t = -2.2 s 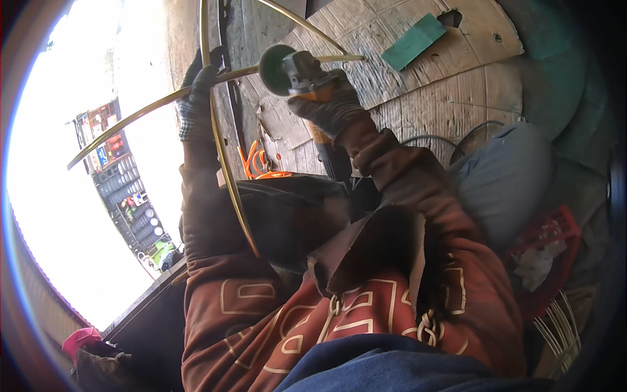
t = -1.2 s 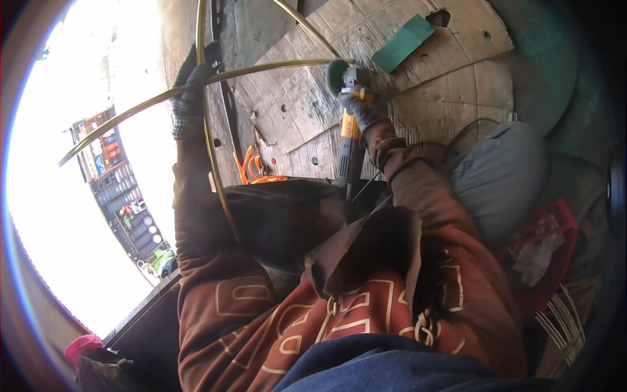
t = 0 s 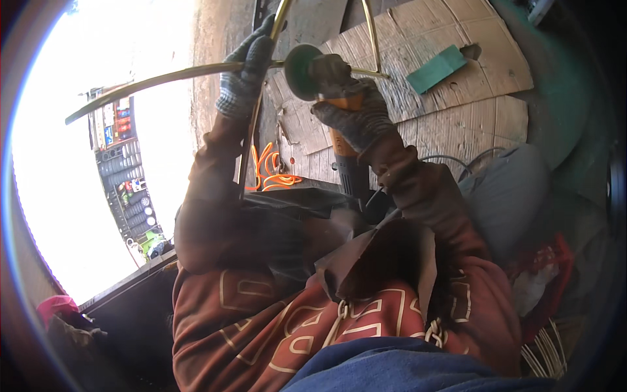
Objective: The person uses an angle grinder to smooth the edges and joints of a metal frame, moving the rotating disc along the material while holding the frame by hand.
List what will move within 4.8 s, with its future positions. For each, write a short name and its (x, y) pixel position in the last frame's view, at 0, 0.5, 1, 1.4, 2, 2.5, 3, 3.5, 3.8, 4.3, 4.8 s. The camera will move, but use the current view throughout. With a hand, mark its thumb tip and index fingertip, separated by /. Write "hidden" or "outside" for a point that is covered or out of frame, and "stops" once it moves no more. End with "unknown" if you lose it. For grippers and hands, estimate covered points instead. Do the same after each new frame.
yellow angle grinder with green disc: (341, 110) (392, 115) (392, 119) (398, 119) (525, 102) (379, 111) (381, 104) (395, 107) (384, 105) (369, 101) (380, 101)
gold metal tube frame: (263, 65) (272, 64) (271, 56) (267, 51) (318, 32) (267, 49) (258, 51) (255, 41) (278, 29) (279, 33) (272, 36)
left hand: (265, 41)/(268, 24) (290, 44)/(294, 23) (285, 38)/(292, 16) (284, 19)/(288, 6) outside (277, 36)/(282, 33) (262, 55)/(266, 45) (247, 28)/(247, 12) outside outside outside
right hand: (321, 109)/(333, 90) (384, 95)/(390, 90) (383, 101)/(389, 96) (394, 88)/(399, 85) (547, 52)/(523, 51) (359, 93)/(367, 76) (372, 79)/(377, 76) (390, 82)/(397, 80) (372, 78)/(379, 73) (358, 73)/(362, 70) (376, 75)/(381, 68)

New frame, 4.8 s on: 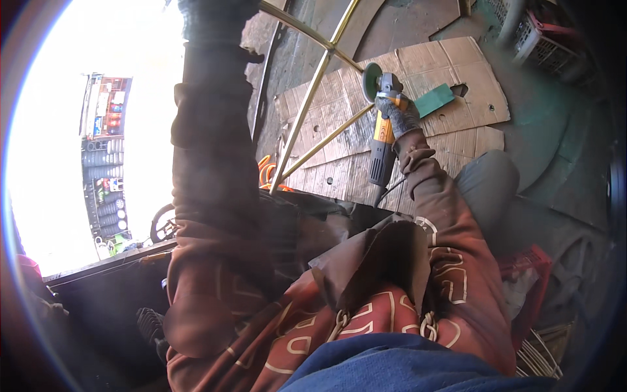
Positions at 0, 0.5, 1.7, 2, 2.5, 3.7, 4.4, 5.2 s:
yellow angle grinder with green disc: (384, 123) (366, 118) (375, 118) (381, 122) (369, 123) (360, 126) (392, 140) (358, 128)
gold metal tube frame: (330, 48) (318, 64) (329, 65) (333, 67) (317, 74) (297, 75) (298, 78) (292, 83)
left hand: outside (220, 13)/(201, 3) (230, 16)/(224, 19) (223, 17)/(221, 25) (203, 46)/(197, 53) (192, 43)/(185, 47) (192, 44)/(191, 49) (192, 60)/(195, 60)
right hand: (385, 101)/(388, 97) (354, 100)/(371, 89) (362, 100)/(375, 87) (368, 103)/(378, 91) (357, 107)/(370, 94) (347, 114)/(362, 99) (379, 123)/(389, 114) (345, 124)/(360, 106)

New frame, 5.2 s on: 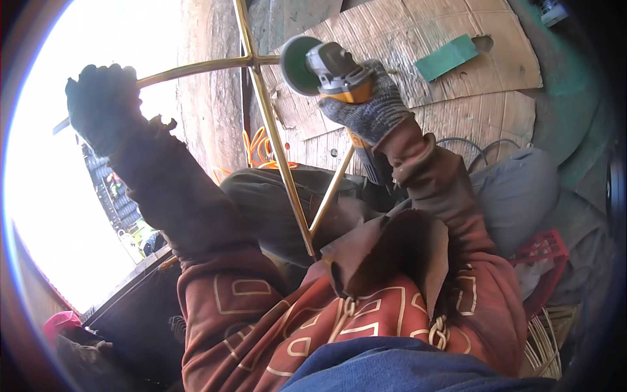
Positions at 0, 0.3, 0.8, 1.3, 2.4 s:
yellow angle grinder with green disc: (353, 103) (399, 116) (408, 121) (407, 130) (417, 137)
gold metal tube frame: (253, 61) (250, 64) (246, 69) (247, 64) (275, 27)
left hand: (117, 87)/(120, 87) (115, 95)/(120, 89) (120, 98)/(124, 97) (117, 93)/(120, 90) outside
right hand: (335, 101)/(352, 71) (374, 94)/(386, 79) (392, 96)/(397, 86) (391, 103)/(395, 97) (402, 112)/(406, 101)

